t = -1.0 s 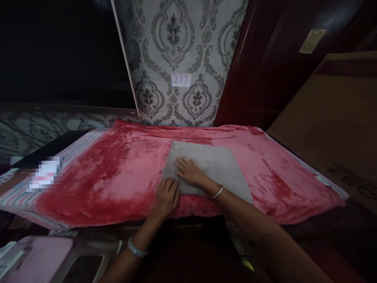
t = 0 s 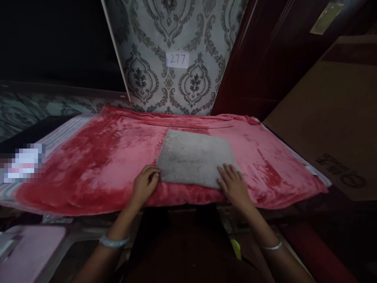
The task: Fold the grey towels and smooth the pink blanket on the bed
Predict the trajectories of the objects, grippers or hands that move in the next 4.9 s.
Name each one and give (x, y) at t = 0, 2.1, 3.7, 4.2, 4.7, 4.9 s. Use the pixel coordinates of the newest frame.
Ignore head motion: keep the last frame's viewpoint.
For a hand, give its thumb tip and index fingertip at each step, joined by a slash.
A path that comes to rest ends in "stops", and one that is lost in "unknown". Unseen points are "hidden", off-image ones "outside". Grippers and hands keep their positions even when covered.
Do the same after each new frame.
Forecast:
folded grey towel: (197, 158) (189, 163) (205, 149) (215, 154) (324, 161) hidden
left hand: (157, 173)/(161, 172) (172, 132)/(171, 132) (201, 111)/(197, 111) unknown
right hand: (217, 178)/(217, 167) (223, 166)/(222, 164) (240, 171)/(240, 167) (237, 176)/(228, 175) (343, 241)/(318, 220) outside

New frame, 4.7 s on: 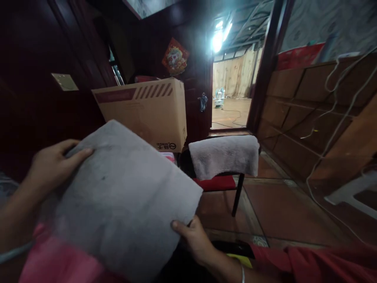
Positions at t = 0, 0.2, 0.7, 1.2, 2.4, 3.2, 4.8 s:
folded grey towel: (121, 200) (178, 158) (229, 136) (229, 154) (230, 153) (227, 152) (225, 153)
right hand: (173, 225)/(170, 214) (209, 204)/(205, 192) (244, 175)/(238, 171) (241, 168)/(239, 166) (262, 159)/(258, 159) (258, 159)/(254, 159) (220, 132)/(215, 129)

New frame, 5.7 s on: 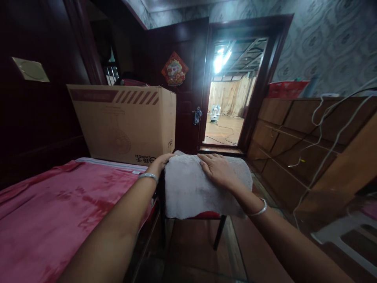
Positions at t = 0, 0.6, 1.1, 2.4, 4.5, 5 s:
folded grey towel: (203, 183) (205, 185) (208, 186) (209, 183) (210, 188) (210, 192)
left hand: (182, 152)/(179, 154) (178, 150)/(177, 150) (194, 174)/(193, 157) (178, 190)/(176, 186) (173, 171)/(173, 173) unknown
right hand: (201, 161)/(197, 156) (201, 161)/(197, 156) (206, 163)/(202, 155) (242, 195)/(238, 195) (183, 198)/(164, 188) (185, 183)/(167, 171)

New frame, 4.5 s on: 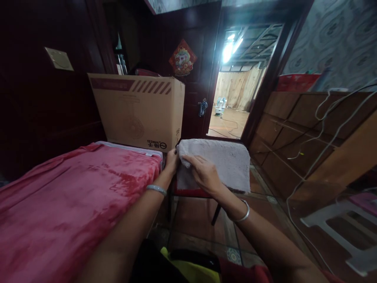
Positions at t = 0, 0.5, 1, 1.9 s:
right hand: (193, 166)/(179, 158) (195, 154)/(182, 145) (191, 169)/(177, 159) (228, 151)/(228, 142)

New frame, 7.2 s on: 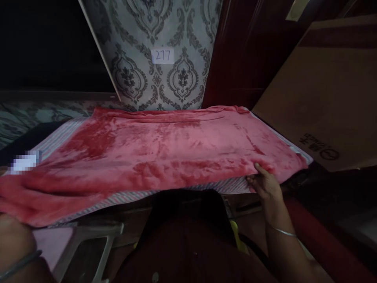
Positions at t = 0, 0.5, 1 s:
right hand: (251, 164)/(254, 165) (247, 144)/(247, 146) (243, 160)/(243, 160)

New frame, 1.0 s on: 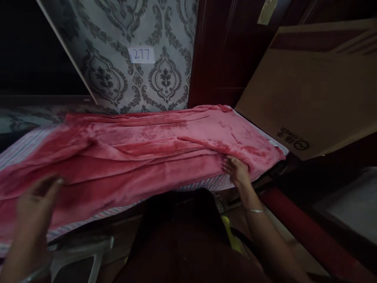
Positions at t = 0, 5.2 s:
pink plush blanket: (147, 157) (164, 154)
left hand: (71, 181)/(70, 178) (130, 130)/(132, 129)

